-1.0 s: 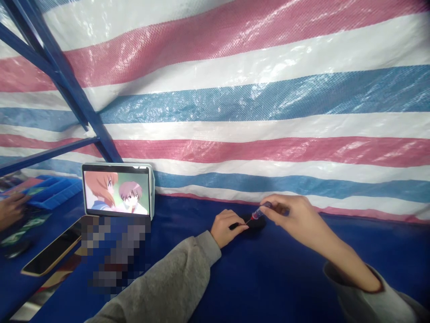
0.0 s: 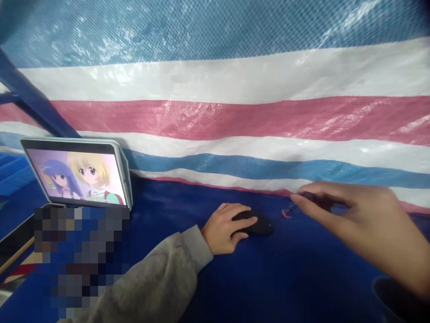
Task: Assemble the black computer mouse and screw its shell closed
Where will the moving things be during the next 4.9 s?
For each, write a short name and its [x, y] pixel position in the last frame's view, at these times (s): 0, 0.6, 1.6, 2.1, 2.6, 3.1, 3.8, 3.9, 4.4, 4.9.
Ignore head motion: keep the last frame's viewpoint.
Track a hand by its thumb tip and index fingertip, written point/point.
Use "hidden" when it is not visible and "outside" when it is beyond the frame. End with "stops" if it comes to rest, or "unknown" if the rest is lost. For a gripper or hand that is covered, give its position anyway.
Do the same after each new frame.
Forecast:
small screwdriver with clear and red handle: [290, 210] hidden [277, 214] stops

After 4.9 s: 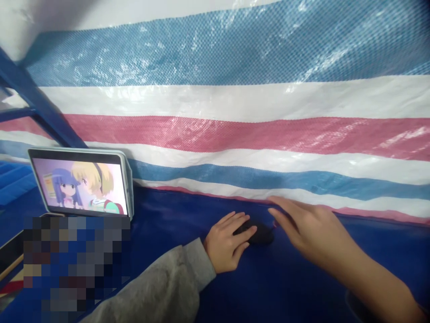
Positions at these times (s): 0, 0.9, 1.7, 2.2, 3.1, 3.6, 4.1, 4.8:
black computer mouse: [257, 232] [256, 232] [257, 232] [255, 231] [247, 230] [244, 228] stops
small screwdriver with clear and red handle: [275, 223] [278, 222] [278, 217] [279, 214] [243, 272] stops
left hand: [245, 243]/[258, 229] [245, 242]/[257, 229] [245, 243]/[258, 229] [245, 243]/[257, 228] [241, 223]/[244, 216] [236, 227]/[239, 222] [236, 229]/[240, 229] [236, 228]/[239, 229]
right hand: [275, 210]/[268, 199] [285, 212]/[265, 201] [269, 213]/[264, 205] [268, 214]/[273, 213] [252, 267]/[249, 267] [252, 236]/[248, 219] stops

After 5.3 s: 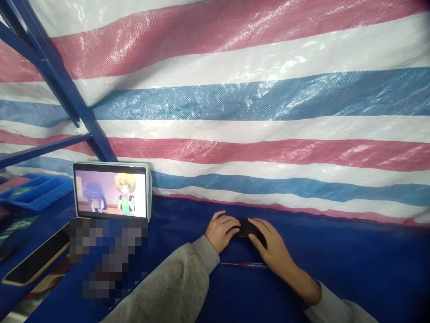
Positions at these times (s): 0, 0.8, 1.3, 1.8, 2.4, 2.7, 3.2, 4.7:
black computer mouse: [246, 228] [248, 224] [247, 228] [247, 229] [250, 231] [250, 231] [252, 232] [254, 233]
small screwdriver with clear and red handle: [248, 265] [248, 265] [248, 265] [265, 239] [263, 216] [263, 218] [265, 218] [267, 222]
left hand: [239, 228]/[242, 227] [239, 227]/[240, 215] [245, 237]/[247, 223] [244, 237]/[247, 223] [247, 242]/[251, 227] [247, 242]/[251, 227] [245, 240]/[253, 227] [246, 241]/[254, 228]
right hand: [252, 235]/[248, 222] [256, 231]/[254, 217] [261, 265]/[257, 258] [270, 230]/[271, 235] [262, 207]/[267, 218] [260, 207]/[265, 218] [263, 208]/[267, 218] [273, 214]/[258, 209]

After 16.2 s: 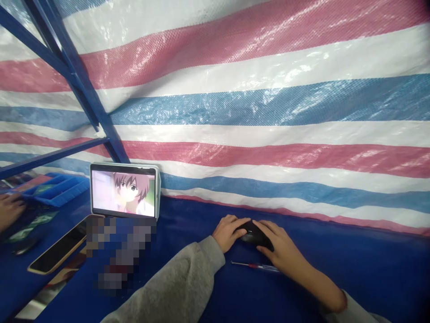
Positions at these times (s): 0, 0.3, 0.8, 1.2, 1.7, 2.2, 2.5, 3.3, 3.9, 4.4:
small green and brown circuit board: hidden hidden hidden [250, 240] [252, 242] [254, 226] [257, 224] stops
left hand: [247, 231]/[250, 220] [252, 255]/[252, 223] [252, 254]/[250, 216] [241, 223]/[244, 212] [245, 235]/[248, 223] [249, 231]/[253, 219] [251, 228]/[254, 217] [247, 227]/[256, 217] [249, 229]/[256, 216] [252, 230]/[254, 215]
right hand: [262, 244]/[253, 223] [256, 247]/[253, 226] [261, 236]/[258, 222] [263, 228]/[262, 217] [265, 229]/[260, 219] [264, 232]/[261, 219] [263, 232]/[262, 217] [264, 232]/[264, 221] [265, 233]/[264, 223] [267, 233]/[265, 227]

